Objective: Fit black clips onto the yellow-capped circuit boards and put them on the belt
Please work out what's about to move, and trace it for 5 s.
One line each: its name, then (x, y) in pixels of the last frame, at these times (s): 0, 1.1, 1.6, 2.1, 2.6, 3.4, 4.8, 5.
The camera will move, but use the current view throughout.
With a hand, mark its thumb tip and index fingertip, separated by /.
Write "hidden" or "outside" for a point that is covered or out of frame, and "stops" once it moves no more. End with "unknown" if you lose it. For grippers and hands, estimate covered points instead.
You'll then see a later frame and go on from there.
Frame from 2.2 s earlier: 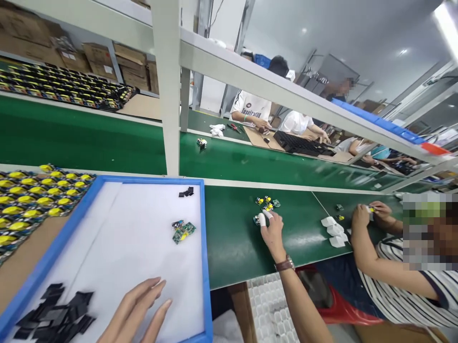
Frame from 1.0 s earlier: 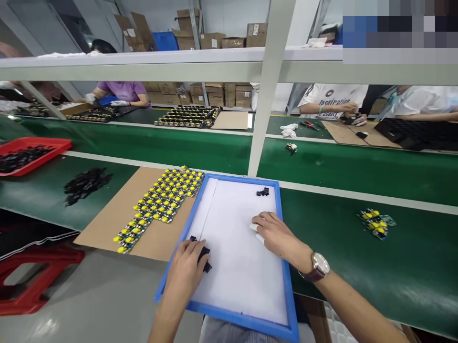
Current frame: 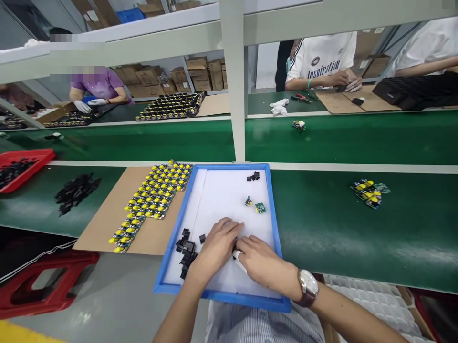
yellow-capped circuit board: hidden (230, 246) (235, 246) (240, 250) (234, 248) (238, 255) (241, 252) (243, 253)
black plastic clip: (235, 248) (251, 241) (256, 243) (257, 243) (254, 246) (251, 252) stops
left hand: (231, 237)/(246, 225) (223, 244)/(229, 236) (237, 254)/(235, 236) (239, 257)/(236, 238) (228, 251)/(232, 236) (248, 259)/(251, 259) (240, 263)/(242, 244) (243, 265)/(243, 246)
right hand: (245, 258)/(245, 263) (257, 243)/(250, 237) (260, 245)/(255, 240) (259, 246)/(259, 234) (257, 248)/(259, 245) (254, 256)/(252, 250) (255, 254)/(250, 244) (254, 254)/(249, 246)

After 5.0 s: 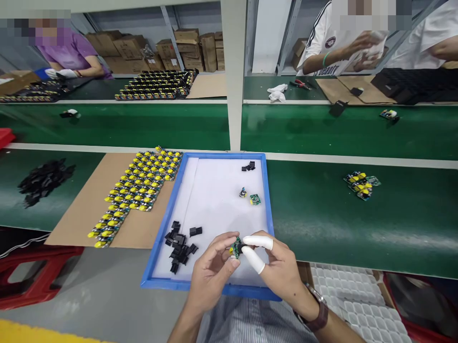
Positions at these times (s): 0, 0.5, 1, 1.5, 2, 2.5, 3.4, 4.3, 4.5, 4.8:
yellow-capped circuit board: (236, 248) (238, 250) (241, 251) (244, 253) (246, 253) (250, 260) (235, 249) (251, 267) stops
black plastic clip: (241, 247) (243, 249) (245, 250) (247, 253) (249, 250) (252, 255) (249, 249) (253, 258) stops
left hand: (236, 260)/(236, 241) (240, 263)/(238, 244) (243, 264)/(242, 245) (245, 264)/(245, 245) (247, 261)/(251, 241) (243, 269)/(253, 248) (239, 258)/(237, 241) (248, 272)/(253, 255) stops
right hand: (247, 249)/(243, 241) (249, 254)/(241, 248) (251, 254)/(244, 252) (252, 255)/(243, 253) (250, 252)/(245, 246) (253, 256)/(248, 252) (251, 251)/(252, 247) (255, 258)/(254, 259) stops

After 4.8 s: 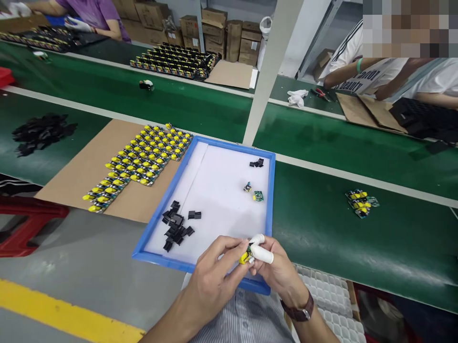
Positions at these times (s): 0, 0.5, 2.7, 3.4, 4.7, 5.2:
yellow-capped circuit board: (247, 255) (249, 258) (368, 196) hidden hidden hidden
yellow-capped circuit board: (258, 196) (258, 196) (258, 196) (258, 196) (258, 196) (239, 220)
black plastic clip: (198, 215) (198, 215) (198, 215) (196, 218) (249, 240) (269, 235)
left hand: (243, 261)/(253, 244) (243, 266)/(254, 245) (171, 222)/(173, 210) (193, 217)/(201, 207) (237, 236)/(247, 224) (238, 220)/(241, 210)
right hand: (253, 250)/(252, 248) (253, 256)/(252, 251) (328, 188)/(338, 178) (226, 223)/(219, 221) (255, 243)/(251, 238) (272, 237)/(270, 229)

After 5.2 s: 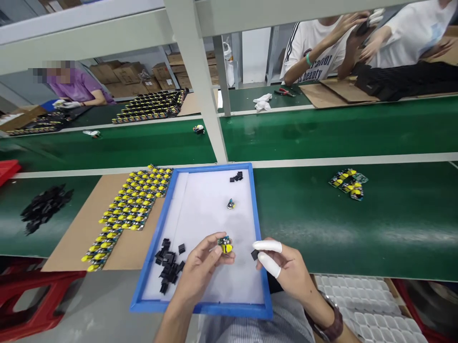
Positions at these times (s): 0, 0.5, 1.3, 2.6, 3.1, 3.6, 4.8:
yellow-capped circuit board: (225, 245) (215, 253) (202, 269) (200, 291) (207, 284) (223, 274) (238, 264)
black plastic clip: (255, 254) (240, 257) (239, 260) (233, 277) (232, 276) (231, 275) (235, 266)
left hand: (222, 247)/(226, 234) (224, 262)/(218, 238) (223, 275)/(221, 250) (234, 288)/(233, 262) (234, 284)/(234, 261) (233, 285)/(230, 260) (235, 279)/(233, 255)
right hand: (259, 256)/(254, 248) (243, 257)/(240, 250) (243, 260)/(240, 256) (245, 284)/(229, 282) (240, 282)/(228, 283) (239, 275)/(229, 272) (241, 267)/(230, 267)

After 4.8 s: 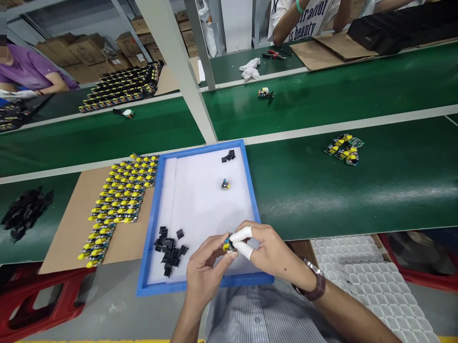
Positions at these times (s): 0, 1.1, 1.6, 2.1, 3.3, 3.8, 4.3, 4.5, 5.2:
yellow-capped circuit board: (229, 245) (236, 254) (237, 257) (234, 251) (230, 253) (254, 222) (327, 146) (331, 147) hidden
black plastic clip: (233, 244) hidden hidden (236, 246) (232, 250) (252, 219) hidden hidden hidden
black plastic clip: (180, 233) (180, 233) (180, 233) (180, 233) (180, 233) (180, 233) (180, 233) (180, 233) (207, 222)
left hand: (234, 256)/(229, 235) (242, 267)/(239, 243) (243, 265)/(239, 243) (234, 258)/(232, 241) (229, 255)/(230, 244) (240, 246)/(234, 227) (224, 255)/(231, 244) (193, 256)/(189, 245) (164, 230)/(168, 219)
right hand: (238, 245)/(227, 246) (241, 251)/(239, 244) (243, 248)/(239, 250) (241, 257)/(234, 247) (239, 263)/(232, 249) (259, 223)/(260, 216) (315, 154)/(329, 140) (317, 147)/(325, 136) (190, 239)/(194, 242)

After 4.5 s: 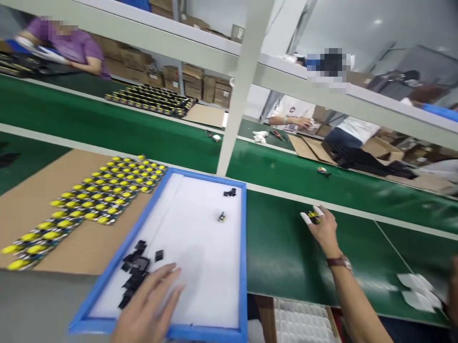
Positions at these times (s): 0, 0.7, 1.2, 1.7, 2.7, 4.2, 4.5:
yellow-capped circuit board: (222, 217) (222, 217) (221, 215) (191, 266) (185, 274) (207, 270) (211, 268)
black plastic clip: (160, 255) (198, 250) (223, 246) (221, 249) (200, 263) (222, 267) (221, 266)
left hand: (175, 283)/(179, 267) (165, 240)/(174, 230) (218, 221)/(226, 221) (190, 277)/(198, 262) (201, 267)/(198, 264) (200, 263)/(207, 260) (208, 280)/(212, 261)
right hand: (304, 211)/(310, 206) (171, 263)/(173, 269) (230, 248)/(218, 244) (239, 259)/(223, 258) (210, 274)/(203, 268) (226, 272)/(224, 269) (223, 271)/(221, 266)

